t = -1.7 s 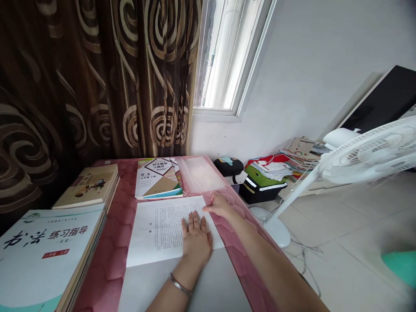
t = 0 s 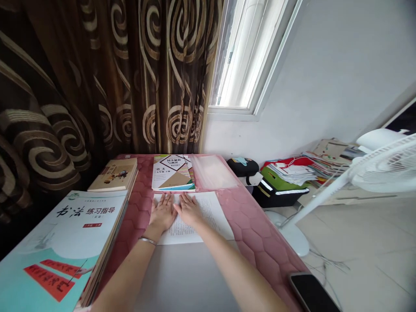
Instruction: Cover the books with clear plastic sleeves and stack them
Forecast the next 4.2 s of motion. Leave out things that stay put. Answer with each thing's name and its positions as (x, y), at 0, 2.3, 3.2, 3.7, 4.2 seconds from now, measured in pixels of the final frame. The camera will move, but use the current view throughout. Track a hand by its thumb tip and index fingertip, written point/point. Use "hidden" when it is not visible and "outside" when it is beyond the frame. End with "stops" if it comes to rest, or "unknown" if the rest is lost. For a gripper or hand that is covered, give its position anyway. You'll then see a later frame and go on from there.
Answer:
teal and white calligraphy workbook in clear sleeve: (194, 243) (211, 250) (207, 244) (207, 242) (181, 243)
left hand: (174, 207)/(173, 196) (146, 279)/(158, 271) (235, 257)/(224, 227) (243, 233)/(227, 215) (200, 282)/(196, 253)
right hand: (175, 204)/(179, 196) (260, 230)/(274, 235) (266, 230)/(252, 231) unknown

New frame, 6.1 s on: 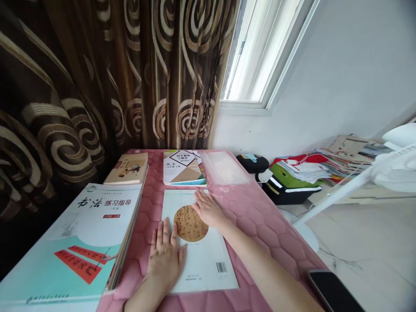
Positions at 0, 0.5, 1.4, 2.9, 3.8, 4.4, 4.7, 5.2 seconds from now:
teal and white calligraphy workbook in clear sleeve: (195, 234) (193, 234) (192, 234) (205, 235) (202, 232) stops
left hand: (180, 245)/(174, 225) (161, 230)/(170, 224) (164, 247)/(152, 242) (254, 247)/(246, 241) (194, 200)/(187, 189) (190, 202)/(186, 191) (194, 203)/(188, 191) (184, 254)/(183, 231)
right hand: (191, 204)/(193, 194) (155, 263)/(165, 234) (191, 254)/(196, 227) (222, 203)/(218, 208) (223, 207)/(218, 201) (192, 198)/(194, 190) (210, 199)/(214, 191) (206, 205)/(211, 195)

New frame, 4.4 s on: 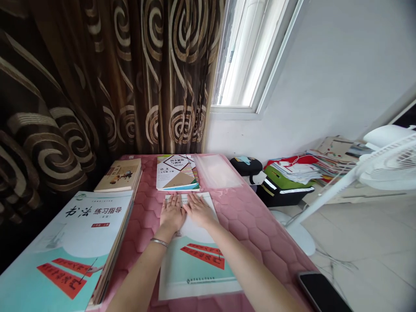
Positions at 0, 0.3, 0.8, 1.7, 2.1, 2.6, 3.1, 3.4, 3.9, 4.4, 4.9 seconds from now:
teal and white calligraphy workbook in clear sleeve: (195, 239) (194, 240) (194, 238) (194, 237) (195, 238) (195, 238) (195, 238) (195, 238) (194, 238) (197, 244) (196, 216)
left hand: (182, 208)/(179, 196) (186, 208)/(181, 197) (175, 262)/(174, 237) (174, 298)/(181, 264) (187, 300)/(198, 275) (171, 298)/(176, 285) (161, 299)/(171, 283) (161, 297)/(171, 287) (206, 284)/(205, 279) (162, 276)/(172, 270) (154, 212)/(154, 211)
right hand: (184, 204)/(186, 195) (202, 204)/(207, 196) (198, 210)/(203, 199) (218, 257)/(214, 235) (198, 305)/(193, 267) (215, 295)/(208, 286) (239, 288)/(230, 283) (243, 290)/(232, 286) (192, 199)/(192, 194) (221, 211)/(225, 211) (228, 215)/(232, 221)

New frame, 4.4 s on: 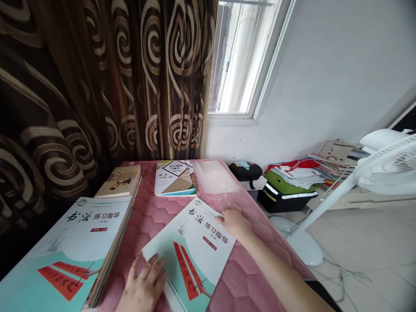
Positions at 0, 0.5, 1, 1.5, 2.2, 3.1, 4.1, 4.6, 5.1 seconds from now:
teal and white calligraphy workbook in clear sleeve: (192, 250) (193, 222) (193, 221) (193, 220) (193, 221) (192, 221) (196, 221) (194, 228) (188, 213)
left hand: (157, 279)/(168, 275) (152, 217)/(153, 216) (180, 247)/(184, 241) (179, 245)/(185, 245) (158, 245)/(163, 245) (185, 247)/(190, 247) (166, 248)/(171, 246) (162, 249)/(169, 250) (155, 235)/(163, 228)
right hand: (218, 216)/(223, 217) (225, 221)/(229, 227) (225, 219)/(229, 224) (182, 252)/(182, 245) (234, 244)/(228, 242) (193, 248)/(193, 243) (204, 206)/(200, 202) (202, 204)/(203, 204) unknown

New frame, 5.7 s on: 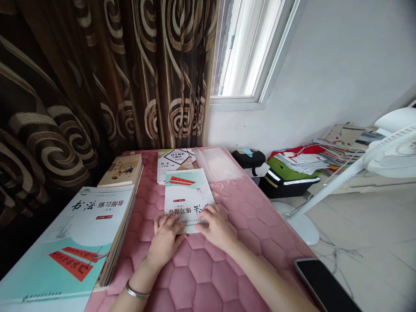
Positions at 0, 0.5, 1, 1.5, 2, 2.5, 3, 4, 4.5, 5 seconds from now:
teal and white calligraphy workbook in clear sleeve: (190, 199) (189, 199) (190, 199) (189, 199) (188, 199) (188, 199) (183, 221) (189, 200) stops
left hand: (182, 235)/(186, 225) (172, 234)/(177, 229) (163, 235)/(169, 229) (182, 232)/(188, 229) (159, 233)/(164, 229) (162, 219)/(162, 216) (147, 207)/(152, 206) (187, 222)/(190, 222) (179, 224)/(182, 227) (154, 227)/(158, 229)
right hand: (198, 222)/(199, 219) (204, 231)/(206, 227) (221, 228)/(218, 226) (186, 236)/(189, 229) (217, 227)/(213, 222) (211, 210)/(208, 209) (209, 242)/(200, 235) (214, 220)/(205, 217) (189, 222)/(191, 225) (226, 216)/(227, 224)

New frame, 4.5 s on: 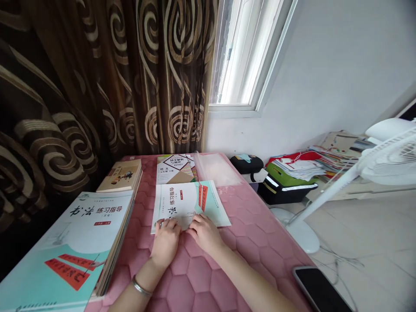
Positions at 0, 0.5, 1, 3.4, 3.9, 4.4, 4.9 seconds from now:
teal and white calligraphy workbook in clear sleeve: (190, 205) (188, 205) (189, 205) (191, 253) (188, 201) (187, 201) (180, 195)
left hand: (177, 230)/(180, 233) (153, 233)/(157, 235) (179, 228)/(182, 232) (157, 256)/(159, 248) (166, 188)/(160, 188) (168, 183)/(162, 182) (153, 182)/(151, 180)
right hand: (188, 229)/(189, 231) (224, 223)/(225, 231) (200, 227)/(202, 231) (206, 239)/(205, 240) unknown

